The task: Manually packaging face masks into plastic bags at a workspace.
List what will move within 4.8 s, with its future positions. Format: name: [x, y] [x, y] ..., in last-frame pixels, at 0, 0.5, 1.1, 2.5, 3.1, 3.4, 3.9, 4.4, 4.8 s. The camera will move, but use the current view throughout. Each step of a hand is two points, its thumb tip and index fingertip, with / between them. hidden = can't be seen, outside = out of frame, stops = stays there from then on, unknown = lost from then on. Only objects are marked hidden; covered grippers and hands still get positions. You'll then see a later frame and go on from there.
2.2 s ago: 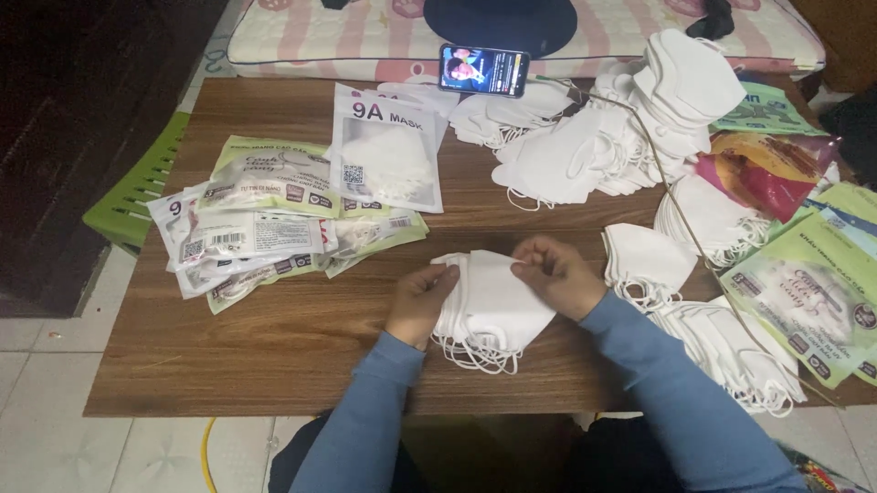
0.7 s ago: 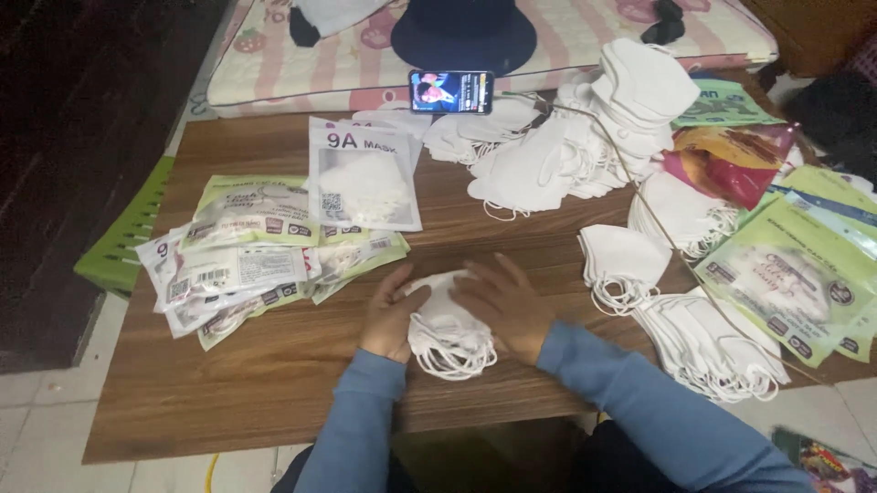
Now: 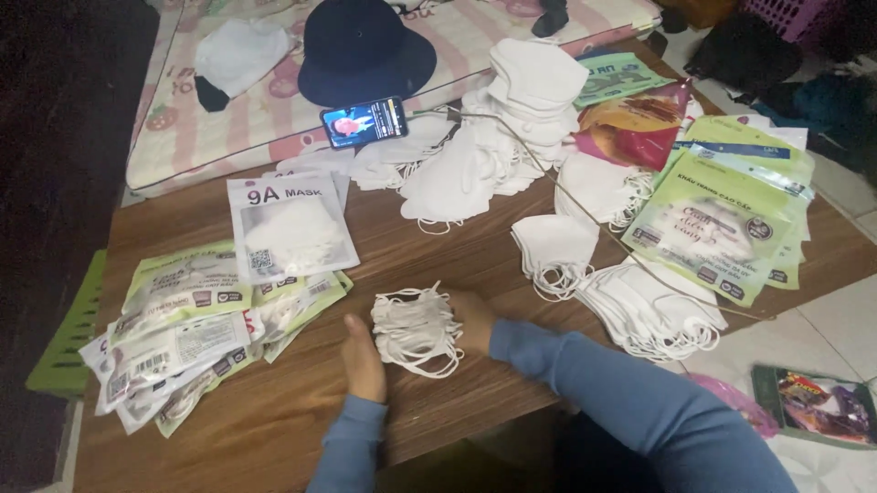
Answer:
stack of white face masks: [415, 329] [429, 354] [412, 338] [413, 345] stops
left hand: [346, 312]/[370, 324] [346, 320]/[381, 288] [375, 307]/[385, 302] stops
right hand: [425, 339]/[421, 311] [445, 353]/[443, 336] [439, 292]/[428, 262] [446, 319]/[427, 297] [436, 313]/[421, 257] [441, 304]/[428, 291] [432, 311]/[417, 267] [428, 322]/[413, 293] [436, 308]/[418, 293]

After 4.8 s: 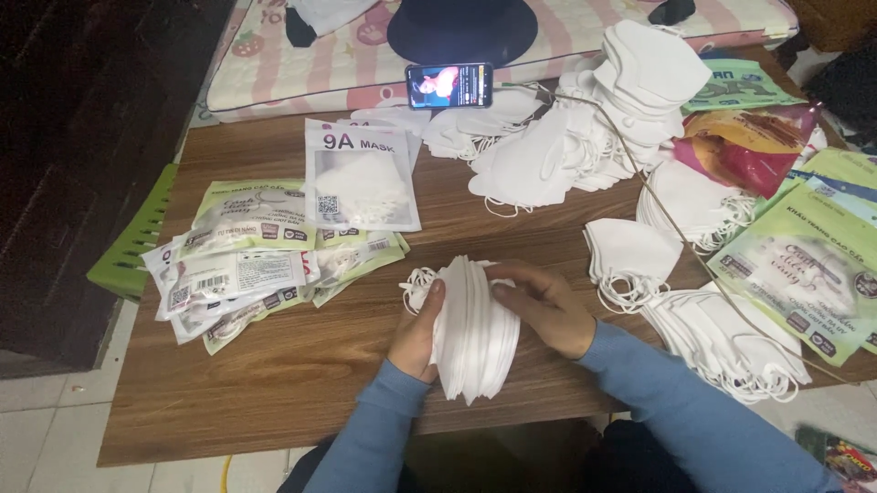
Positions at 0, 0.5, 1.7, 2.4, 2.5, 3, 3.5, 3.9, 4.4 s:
stack of white face masks: [473, 327] [473, 327] [473, 329] [475, 328] [474, 328] [475, 329] [475, 327] [486, 317] [510, 251]
left hand: [437, 281]/[447, 275] [434, 280]/[447, 278] [438, 285]/[449, 281] [438, 284]/[450, 281] [440, 283]/[452, 279] [440, 285]/[450, 281] [439, 283]/[450, 280] [476, 291]/[465, 288] [496, 309]/[473, 282]
right hand: [502, 293]/[485, 274] [498, 298]/[481, 262] [481, 317]/[471, 283] [493, 295]/[474, 276] [490, 300]/[475, 277] [496, 296]/[477, 278] [488, 310]/[475, 277] [486, 313]/[498, 253] [532, 260]/[553, 229]

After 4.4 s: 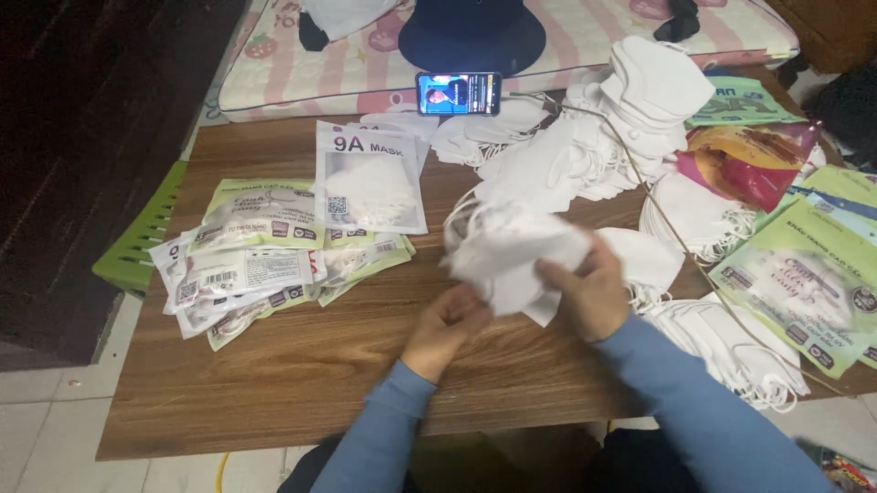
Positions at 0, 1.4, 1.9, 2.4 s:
stack of white face masks: [513, 255] [426, 265] [353, 250] [338, 249]
green plastic mask bag: [804, 285] [804, 285] [811, 268] [821, 241]
left hand: [497, 311]/[474, 285] [449, 296]/[422, 235] [384, 285]/[372, 260] [377, 281]/[358, 253]
right hand: [534, 263]/[555, 233] [626, 240]/[636, 213] [812, 297]/outside [869, 221]/outside

